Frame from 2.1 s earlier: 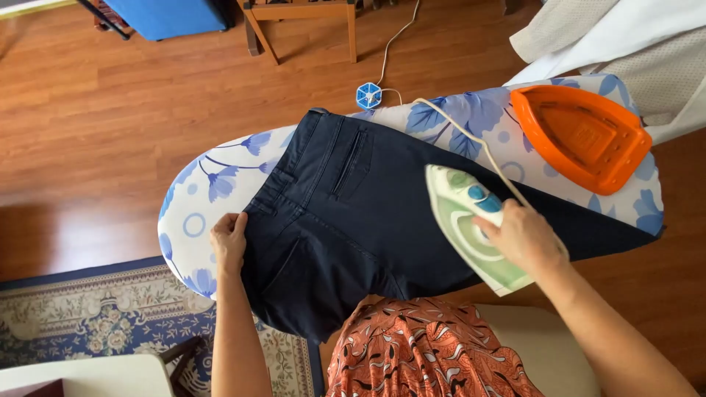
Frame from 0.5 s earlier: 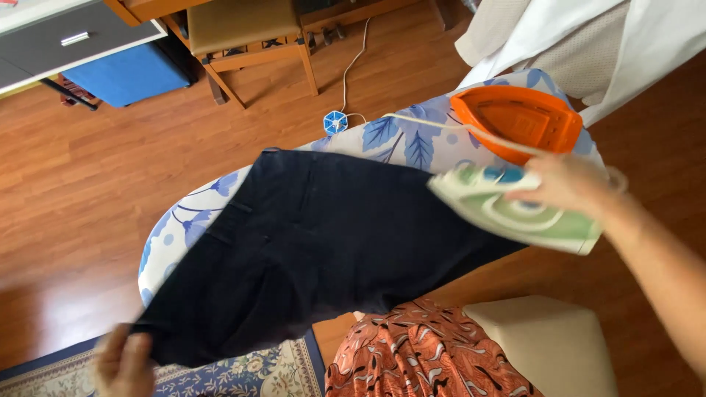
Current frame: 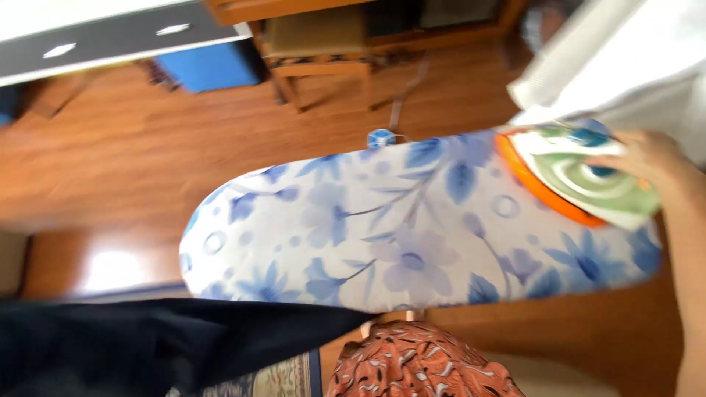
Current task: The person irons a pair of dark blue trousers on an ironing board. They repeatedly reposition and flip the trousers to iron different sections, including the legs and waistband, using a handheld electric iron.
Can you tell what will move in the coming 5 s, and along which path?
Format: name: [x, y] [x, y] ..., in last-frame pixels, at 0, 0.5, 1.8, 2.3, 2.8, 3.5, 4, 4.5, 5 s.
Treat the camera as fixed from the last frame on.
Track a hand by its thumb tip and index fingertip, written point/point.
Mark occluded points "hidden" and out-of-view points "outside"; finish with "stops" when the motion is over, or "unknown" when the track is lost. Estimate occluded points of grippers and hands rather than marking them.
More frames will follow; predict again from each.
dark blue trousers: [280, 266] [37, 326] [244, 271] [242, 282] [293, 287] [350, 238] [356, 240] stops
right hand: [582, 165]/[602, 147] [260, 372]/[241, 303] [474, 178]/[457, 141] [439, 153]/[457, 164] [577, 143]/[585, 140] [619, 195]/[626, 195] [506, 229]/[540, 209] [591, 261]/[605, 264] [402, 244]/[405, 225]

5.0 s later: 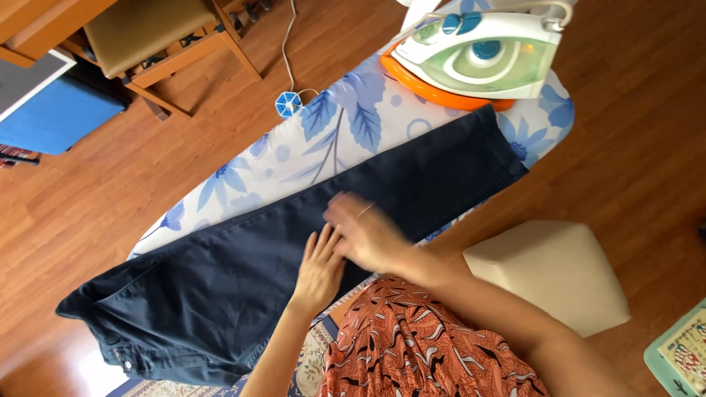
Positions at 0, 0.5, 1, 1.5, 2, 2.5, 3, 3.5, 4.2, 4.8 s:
green and white electric iron: [480, 55] [480, 55] [480, 55] [473, 88] [356, 224] [468, 168] [482, 172] [473, 175] [341, 218] [345, 224]
orange iron rest tray: [430, 88] [430, 88] [430, 88] [430, 88] [430, 88] [430, 88] [463, 65] [456, 63] stops
left hand: [346, 260]/[348, 242] [381, 245]/[386, 216] [382, 227]/[367, 193] [346, 287]/[328, 248] [307, 312]/[287, 293] [360, 157]/[361, 148] [435, 101]/[428, 92] [361, 135]/[354, 144] [246, 318]/[235, 291] [253, 369]/[253, 350]
right hand: [335, 238]/[327, 219] [382, 216]/[380, 190] [517, 72]/[533, 38] [475, 100]/[497, 82] [341, 246]/[354, 237] [488, 160]/[483, 166] [493, 159]/[499, 169] [493, 168]/[489, 175] [346, 214]/[349, 215] [358, 214]/[362, 215]

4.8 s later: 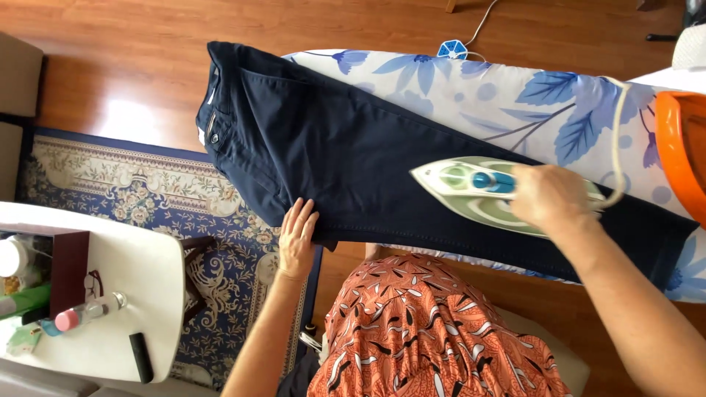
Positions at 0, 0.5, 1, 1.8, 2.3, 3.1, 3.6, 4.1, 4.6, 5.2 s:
dark blue trousers: [381, 171] [381, 171] [385, 165] [368, 148] [365, 152] [372, 142] [385, 175] [386, 193] [488, 164] [488, 164]
green and white electric iron: [496, 193] [517, 209] [481, 207] [378, 191] [356, 193] [353, 184] [518, 223] [404, 153] [407, 185] [417, 184]
left hand: [305, 226]/[317, 213] [357, 234]/[358, 202] [239, 140]/[213, 128] [226, 150]/[206, 143] [223, 164]/[200, 148] [213, 144]/[197, 145] [208, 134]/[203, 139] [208, 133]/[199, 136] [188, 158]/[181, 158] [200, 177]/[197, 177]
right hand: [523, 195]/[525, 199] [545, 214]/[546, 216] [486, 238]/[496, 213] [385, 195]/[386, 193] [363, 193]/[363, 190] [353, 184]/[351, 183] [542, 235]/[542, 227] [409, 149]/[409, 149] [419, 187]/[421, 189] [427, 186]/[429, 190]

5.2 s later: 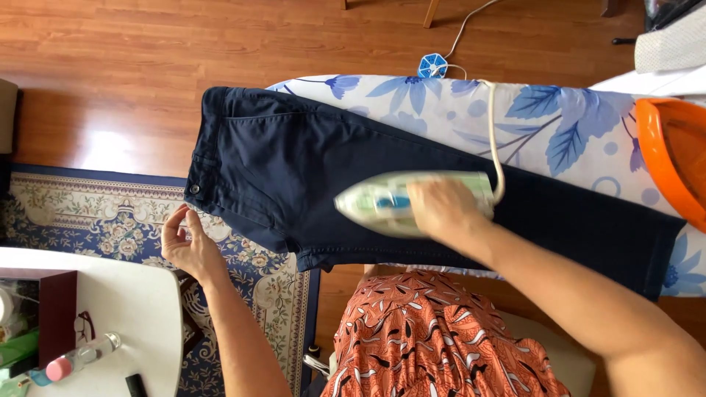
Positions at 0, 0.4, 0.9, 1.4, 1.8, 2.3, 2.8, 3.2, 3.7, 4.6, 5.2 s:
green and white electric iron: [414, 203] [411, 194] [574, 238] [418, 216] [621, 250] [403, 209] [376, 213] [372, 213] [636, 252] [566, 229] [511, 227]
left hand: [193, 211]/[190, 210] [254, 183]/[252, 182] [244, 191]/[244, 189] [265, 176]/[263, 173] [262, 167]/[260, 166] [236, 183]/[234, 182] [180, 244]/[178, 242] [250, 196]/[248, 192] [400, 201]/[400, 183] [404, 184]/[411, 185] [407, 185]/[406, 182]
right hand: [424, 203]/[425, 207] [411, 192]/[412, 194] [587, 247]/[605, 231] [416, 226]/[413, 225] [650, 269]/[657, 242] [399, 228]/[401, 213] [365, 220]/[374, 220] [362, 211]/[366, 214] [688, 275]/[675, 262] [580, 245]/[581, 241] [537, 232]/[533, 238]

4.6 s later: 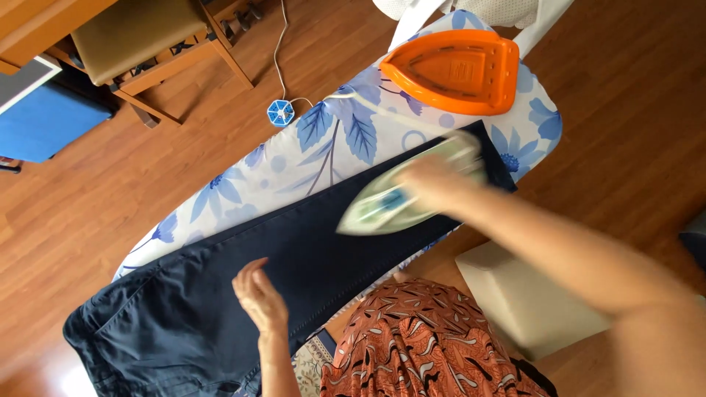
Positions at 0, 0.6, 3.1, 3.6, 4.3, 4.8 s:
dark blue trousers: [287, 254] [287, 254] [287, 254] [373, 208] [344, 189] [354, 192]
green and white electric iron: [408, 190] [368, 223] [472, 67] [472, 67] [374, 221] [341, 246]
left hand: [253, 271]/[266, 262] [267, 261]/[269, 257] [325, 179]/[315, 181] [264, 248]/[237, 253] [251, 260]/[246, 265] [255, 265]/[249, 272]
right hand: [415, 201]/[412, 199] [376, 221]/[375, 230] [555, 114]/[569, 83] [493, 66]/[506, 22] [378, 222]/[397, 202] [338, 252]/[355, 235]

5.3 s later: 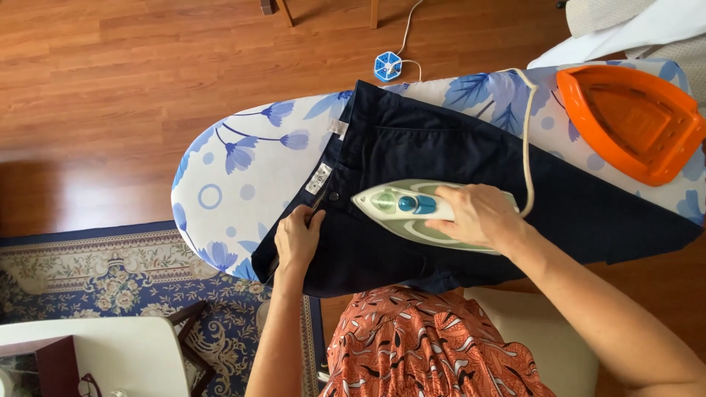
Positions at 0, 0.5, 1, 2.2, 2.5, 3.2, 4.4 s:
dark blue trousers: [463, 171] [462, 166] [475, 177] [447, 219] [459, 221] [445, 217] [458, 184]
green and white electric iron: [430, 212] [423, 212] [428, 201] [471, 174] [401, 140] [394, 137] [441, 221]
left hand: [322, 212]/[314, 217] [310, 218]/[309, 227] [309, 218]/[309, 229] [340, 163]/[334, 170] [334, 168]/[331, 174] [331, 183]/[323, 195] [319, 198]/[320, 208]
right hand: [426, 223]/[441, 205] [418, 219]/[436, 202] [426, 210]/[448, 198] [467, 175]/[492, 161] [387, 136]/[409, 126] [386, 132]/[405, 120] [443, 238]/[453, 219]

